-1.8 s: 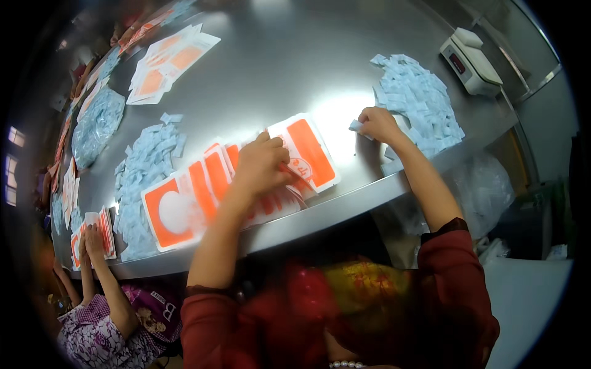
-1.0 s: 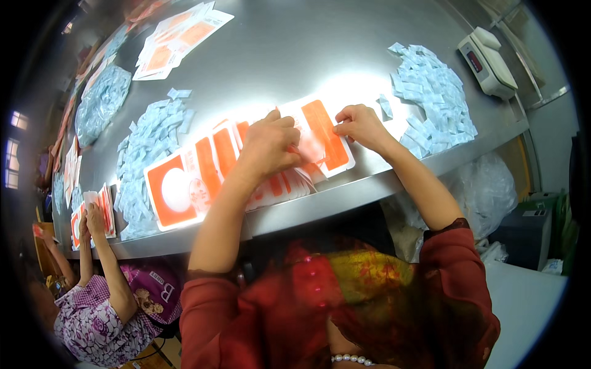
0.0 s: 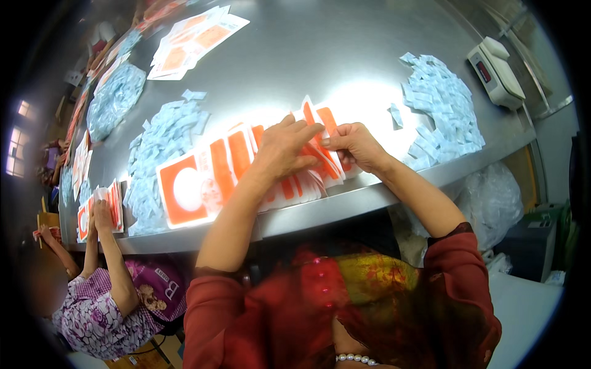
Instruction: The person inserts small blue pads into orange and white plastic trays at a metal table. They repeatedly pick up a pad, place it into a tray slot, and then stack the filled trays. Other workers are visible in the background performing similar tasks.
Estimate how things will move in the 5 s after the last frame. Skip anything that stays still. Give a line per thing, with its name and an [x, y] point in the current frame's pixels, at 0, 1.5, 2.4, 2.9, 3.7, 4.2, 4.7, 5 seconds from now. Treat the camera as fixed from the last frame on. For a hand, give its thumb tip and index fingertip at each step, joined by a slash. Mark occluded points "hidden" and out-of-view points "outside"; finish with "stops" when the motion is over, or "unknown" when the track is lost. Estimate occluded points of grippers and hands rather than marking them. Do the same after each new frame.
stack of orange and white plastic pouches: [254, 169] [260, 170] [261, 172] [265, 165] [263, 167] [262, 172] [259, 169] [259, 167]
left hand: [315, 163]/[320, 131] [314, 153]/[311, 143] [317, 153]/[315, 138] [316, 156]/[328, 136] [314, 163]/[314, 150] [310, 160]/[313, 151] [306, 160]/[310, 151] [310, 159]/[308, 154]
right hand: [322, 139]/[335, 148] [357, 115]/[366, 127] [347, 121]/[354, 115] [326, 157]/[324, 163] [403, 138]/[407, 138] [405, 123]/[408, 114] [346, 140]/[349, 139] [344, 137]/[344, 131]

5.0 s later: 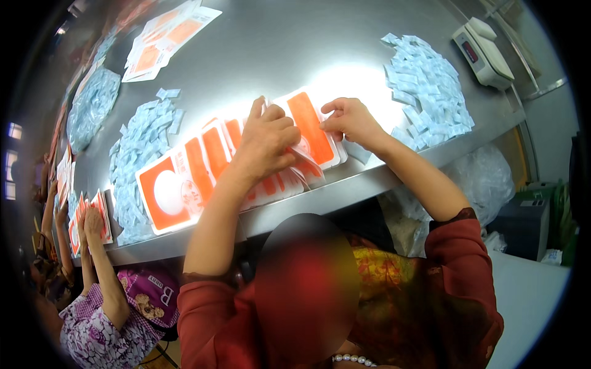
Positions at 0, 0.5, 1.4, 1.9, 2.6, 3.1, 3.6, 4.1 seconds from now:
stack of orange and white plastic pouches: [235, 164] [233, 165] [235, 171] [237, 168] [238, 166] [228, 169] [224, 169] [229, 170]
left hand: [289, 151]/[286, 146] [287, 150]/[287, 145] [287, 154]/[287, 141] [292, 158]/[296, 143] [271, 159]/[264, 154] [278, 164]/[271, 154] [281, 160]/[276, 152] [282, 159]/[281, 146]
right hand: [324, 124]/[323, 118] [318, 127]/[316, 116] [315, 147]/[306, 147] [323, 158]/[320, 155] [343, 148]/[322, 141] [358, 143]/[366, 136] [332, 130]/[339, 122] [404, 139]/[409, 128]

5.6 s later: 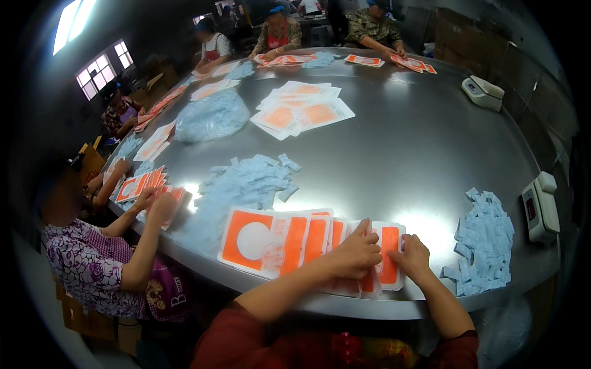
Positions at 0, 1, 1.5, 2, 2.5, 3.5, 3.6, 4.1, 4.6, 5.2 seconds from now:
left hand: [367, 266]/[368, 266] [376, 264]/[392, 257] [374, 263]/[388, 256] [376, 263]/[386, 258] [372, 266]/[383, 259] [377, 263]/[379, 263] [371, 262]/[371, 263] [358, 258]/[359, 261] stops
right hand: [391, 255]/[403, 244] [391, 255]/[391, 261] [390, 256]/[395, 262] [398, 248]/[401, 254] [386, 256]/[388, 255] [390, 249]/[395, 252] [396, 246]/[401, 249] [453, 238]/[454, 244] [449, 272]/[455, 268] [394, 245]/[405, 237]

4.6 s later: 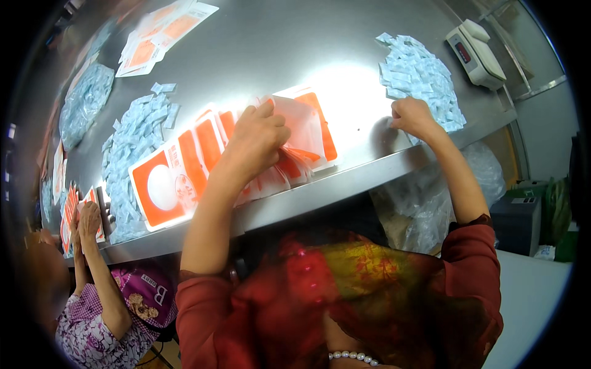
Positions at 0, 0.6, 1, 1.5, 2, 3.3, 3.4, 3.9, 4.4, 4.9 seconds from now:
stack of orange and white plastic pouches: [229, 161] [223, 162] [213, 165] [219, 163] [223, 156] [240, 154] [242, 154] [247, 150] [239, 153] [238, 153]
left hand: [270, 143]/[272, 147] [271, 147]/[275, 146] [292, 137]/[304, 116] [304, 143]/[302, 141] [303, 141]/[308, 132] [308, 169]/[273, 145] [308, 169]/[273, 145] [308, 168]/[274, 146] [316, 163]/[302, 122] [314, 161]/[293, 130]
right hand: [392, 123]/[397, 117] [306, 108]/[317, 96] [301, 133]/[291, 118] [320, 127]/[319, 115] [320, 110]/[332, 103] [323, 105]/[326, 97] [322, 105]/[324, 100] [314, 127]/[323, 132] [303, 133]/[310, 139] [302, 137]/[311, 145]

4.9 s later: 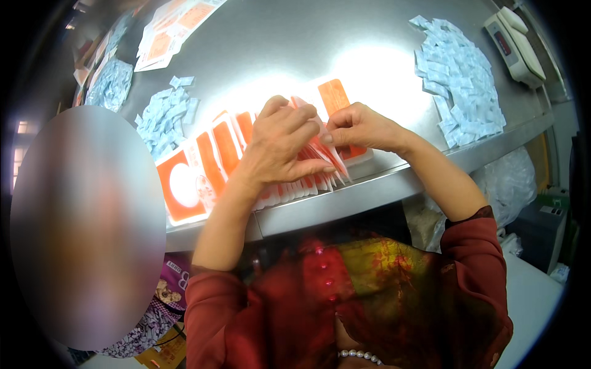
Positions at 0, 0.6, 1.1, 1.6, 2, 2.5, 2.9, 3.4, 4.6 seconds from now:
stack of orange and white plastic pouches: [254, 159] [256, 160] [253, 163] [250, 165] [248, 165] [246, 165] [244, 167] [248, 165] [222, 164]
small blue pad: hidden hidden hidden hidden [437, 77] [424, 79] hidden hidden hidden
left hand: [336, 169]/[314, 132] [334, 183]/[315, 139] [328, 178]/[319, 140] [307, 164]/[296, 154] [311, 163]/[301, 154] [315, 169]/[299, 154] [314, 171]/[297, 152] [285, 137]/[260, 97] [184, 185]/[182, 125]
right hand: [324, 140]/[335, 147] [340, 133]/[348, 134] [330, 133]/[332, 129] [344, 125]/[350, 124] [447, 84]/[443, 73] [431, 82]/[426, 83] [357, 119]/[361, 111] [324, 139]/[319, 118] [262, 168]/[249, 152]

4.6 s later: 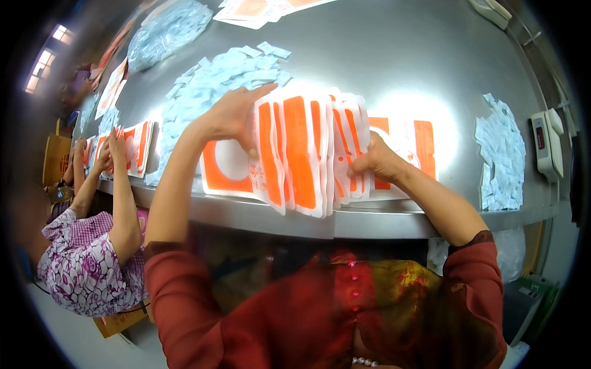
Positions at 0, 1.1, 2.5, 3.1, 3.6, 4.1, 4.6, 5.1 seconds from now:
stack of orange and white plastic pouches: [307, 149] [374, 120] [380, 122] [371, 114] [362, 43] [354, 62] [361, 67] outside
left hand: [250, 154]/[272, 92] [367, 110]/[369, 84] [368, 100]/[370, 92] [362, 97]/[362, 90] [354, 31]/[363, 21] [344, 51]/[350, 35] [350, 42]/[350, 40] outside
right hand: [349, 170]/[337, 149] [432, 96]/[424, 93] [453, 103]/[430, 84] [416, 137]/[444, 74] [421, 62]/[443, 16] [422, 35]/[400, 32] [422, 40]/[394, 38] [442, 68]/[402, 52]

